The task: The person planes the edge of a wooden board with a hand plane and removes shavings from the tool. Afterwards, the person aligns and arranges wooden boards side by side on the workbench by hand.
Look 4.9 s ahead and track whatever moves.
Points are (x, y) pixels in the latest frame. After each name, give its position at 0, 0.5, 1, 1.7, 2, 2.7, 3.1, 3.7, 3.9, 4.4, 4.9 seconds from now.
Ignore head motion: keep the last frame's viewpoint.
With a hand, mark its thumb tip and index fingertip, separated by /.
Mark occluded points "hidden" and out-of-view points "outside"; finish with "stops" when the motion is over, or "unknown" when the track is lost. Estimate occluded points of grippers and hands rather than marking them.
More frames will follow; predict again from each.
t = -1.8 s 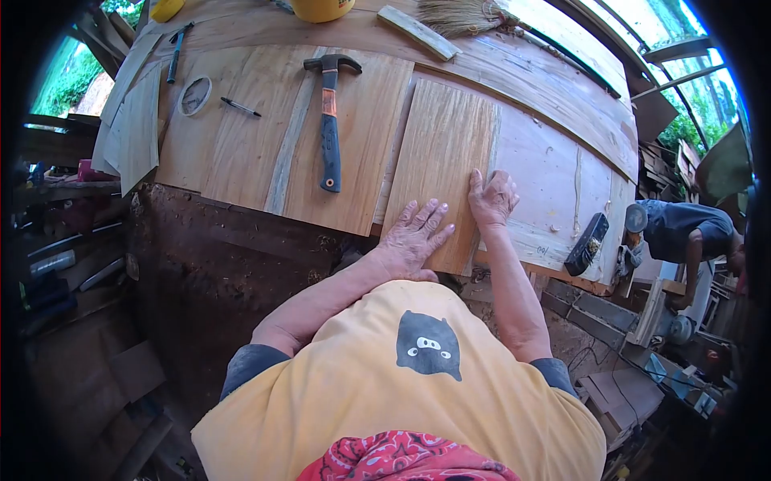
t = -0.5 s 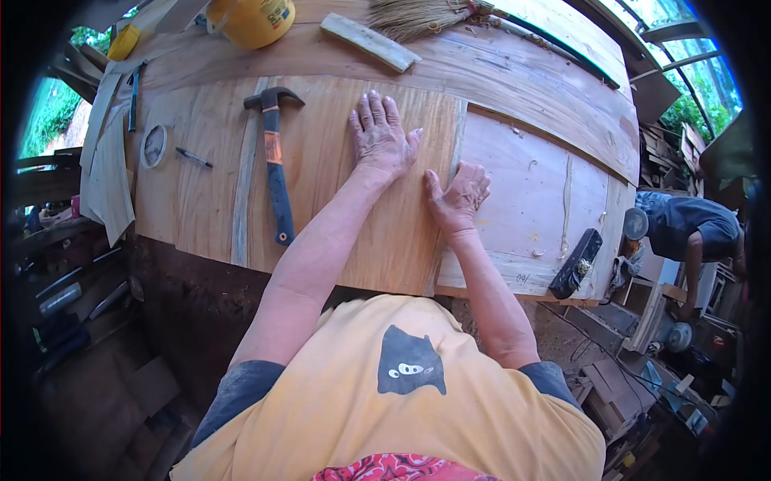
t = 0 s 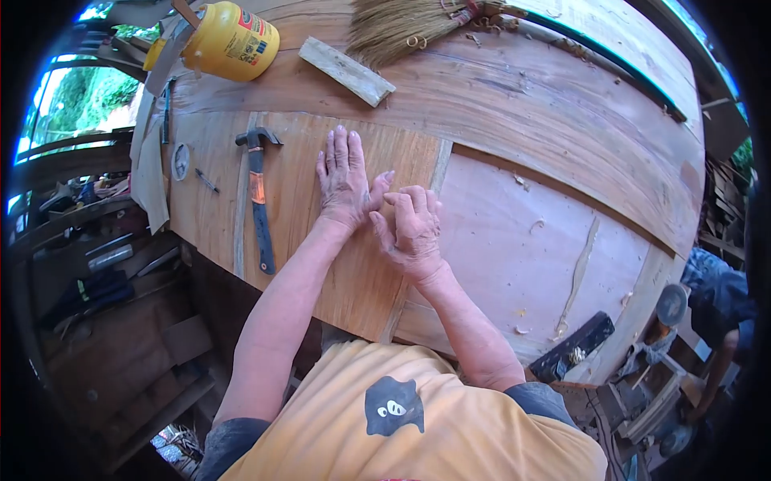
orange-brown wooden board with a grey edge: (376, 228) (376, 223) (372, 236) (371, 262) (362, 258) (369, 247) (359, 244) (365, 245) stops
thin flat wooden stick: (578, 274) (578, 274) (578, 274) (578, 274) (578, 274) (578, 274) (578, 274) (578, 274) (578, 274) (578, 274) (580, 253)
left hand: (387, 176)/(350, 132) (387, 178)/(351, 133) (389, 172)/(350, 131) (392, 171)/(354, 132) (396, 190)/(367, 133) (404, 189)/(379, 136) (376, 251)/(355, 201) (379, 250)/(358, 199) (377, 251)/(359, 201) (376, 243)/(359, 198) unknown
right hand: (379, 218)/(389, 199) (379, 212)/(387, 198) (412, 210)/(421, 202) (387, 292)/(410, 284) (388, 290)/(413, 281) (389, 292)/(411, 284) (389, 289)/(411, 280) (430, 338)/(461, 339) (483, 374)/(509, 389) (512, 325)/(525, 323) (562, 299)/(583, 297)

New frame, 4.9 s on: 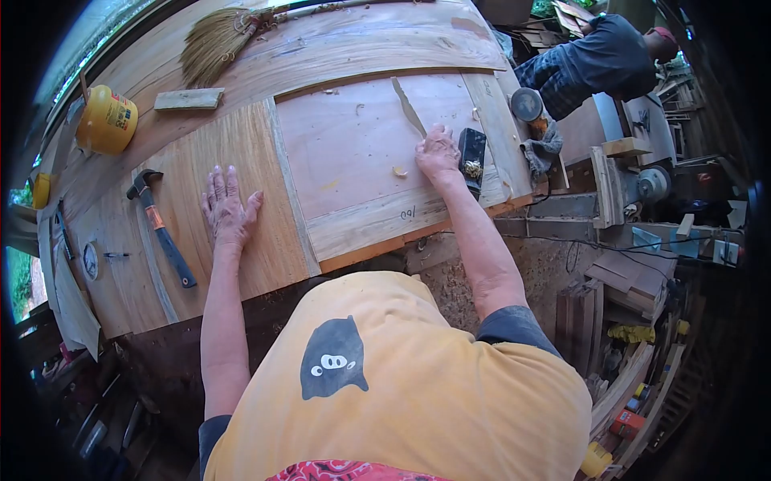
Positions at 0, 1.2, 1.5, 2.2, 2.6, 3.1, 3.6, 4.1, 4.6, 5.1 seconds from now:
black wooden hand plane: (471, 162) (452, 186) (404, 228) (439, 220) (464, 215) (543, 186) (559, 187) (563, 198) (553, 205) (491, 151)
thin flat wooden stick: (411, 113) (376, 40) stops
right hand: (422, 144)/(436, 132) (448, 212)/(457, 205) (409, 262)/(431, 245) (461, 237)/(441, 236) (482, 233)/(461, 230) (559, 213)/(537, 196) (570, 213)/(550, 195) (574, 222)/(555, 207) (562, 231)/(542, 217) (510, 174)/(494, 169)

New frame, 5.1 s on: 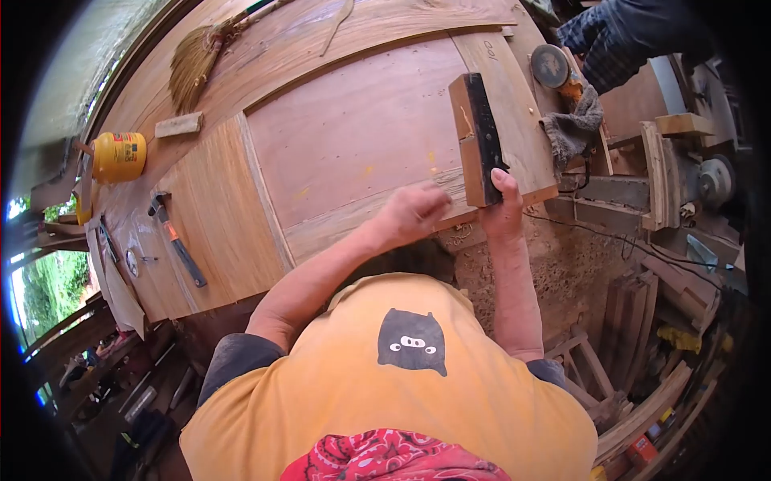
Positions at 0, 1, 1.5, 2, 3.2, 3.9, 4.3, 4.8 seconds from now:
black wooden hand plane: (478, 139) (337, 229) (385, 234) (392, 220) (303, 275) (325, 252) (397, 221) (425, 235)
left hand: (446, 208)/(449, 203) (331, 234)/(329, 232) (382, 208)/(384, 205) (360, 260)/(360, 246) (283, 226)/(329, 210) (341, 250)/(333, 241) (420, 222)/(423, 214) (411, 260)/(428, 242)
right hand: (503, 171)/(483, 164) (389, 239)/(370, 232) (428, 251)/(416, 236) (438, 242)/(416, 223) (343, 296)/(368, 278) (360, 269)/(394, 247) (407, 244)/(446, 234) (423, 257)/(468, 247)

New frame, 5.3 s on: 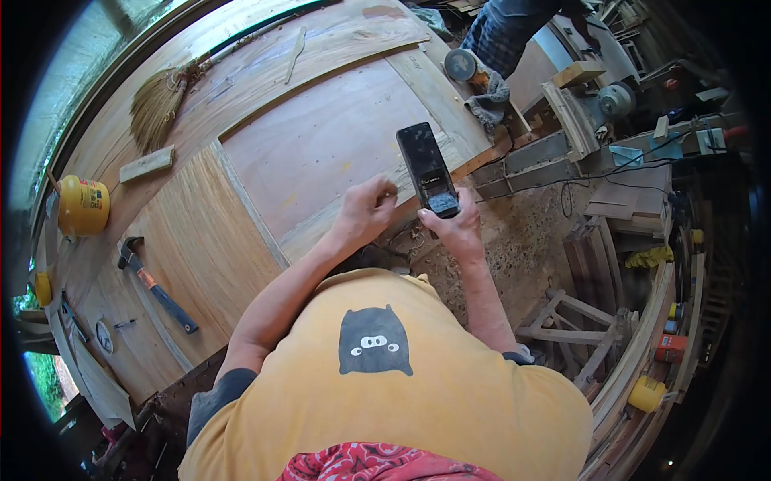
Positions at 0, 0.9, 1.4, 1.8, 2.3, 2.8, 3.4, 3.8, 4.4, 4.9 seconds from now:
black wooden hand plane: (429, 171) (433, 148) (415, 142) (406, 119) (408, 104) (372, 31) (354, 33) stops
left hand: (392, 198)/(391, 195) (387, 100)/(354, 77) (398, 136)/(392, 130) (387, 130)/(386, 114) (378, 111)/(377, 109) (399, 199)/(400, 192) (444, 215)/(441, 188) (388, 224)/(380, 211) (243, 338)/(243, 323) (214, 341)/(215, 330)
right hand: (424, 211)/(443, 196) (483, 190)/(406, 177) (456, 168)/(397, 161) (452, 137)/(392, 143) (447, 118)/(398, 126) (371, 41)/(375, 46) (348, 84)/(365, 55) (389, 133)/(399, 106) (278, 255)/(282, 222) (265, 255)/(271, 234)

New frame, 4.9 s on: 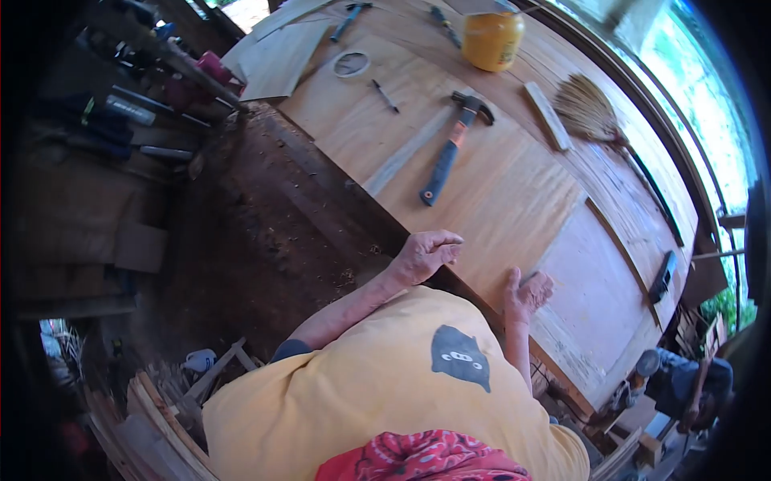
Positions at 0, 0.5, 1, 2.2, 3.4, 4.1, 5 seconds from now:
pale wooden board with a grey edge: (284, 60) (284, 60) (284, 62) (280, 62) (531, 203) (578, 290) (567, 281)
left hand: (456, 249)/(458, 244) (319, 118)/(325, 120) (279, 92)/(283, 96) (271, 76)/(278, 80) (484, 286)/(488, 279) (517, 270)/(533, 246) (522, 269)/(536, 237)
right hand: (514, 273)/(534, 276) (522, 266)/(540, 282) (523, 255)/(545, 286) (515, 272)/(538, 293) (554, 245)/(544, 243) (588, 320)/(584, 327) (584, 301)/(585, 315)

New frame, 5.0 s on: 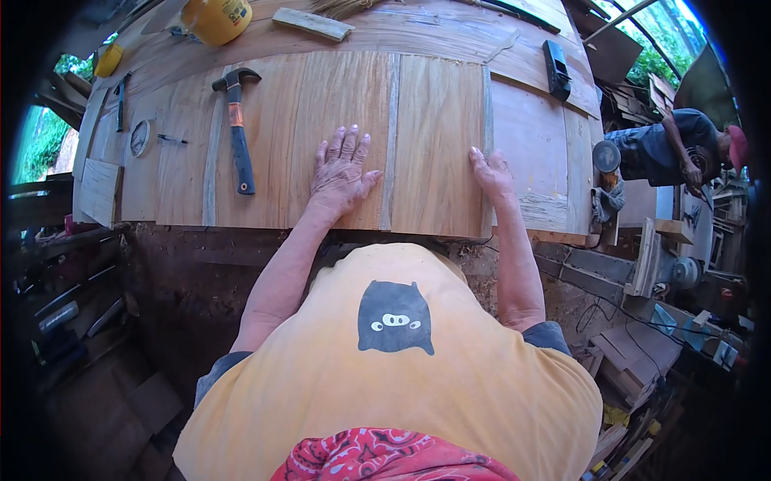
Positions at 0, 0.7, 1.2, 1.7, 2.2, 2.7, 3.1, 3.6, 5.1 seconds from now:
pale wooden board with a grey edge: (441, 144) (440, 144) (439, 144) (440, 143) (438, 144) (438, 143) (437, 143) (437, 145) (469, 154)
left hand: (375, 173)/(365, 135) (373, 169)/(360, 134) (373, 169)/(361, 134) (381, 153)/(369, 117) (383, 142)/(369, 109) stops
right hand: (473, 149)/(489, 161) (471, 149)/(493, 161) (468, 150)/(489, 161) (468, 149)/(489, 161) (469, 148)/(492, 161) (469, 149)/(493, 159) (468, 150)/(493, 160) (467, 153)/(493, 160) (517, 147)/(513, 166)

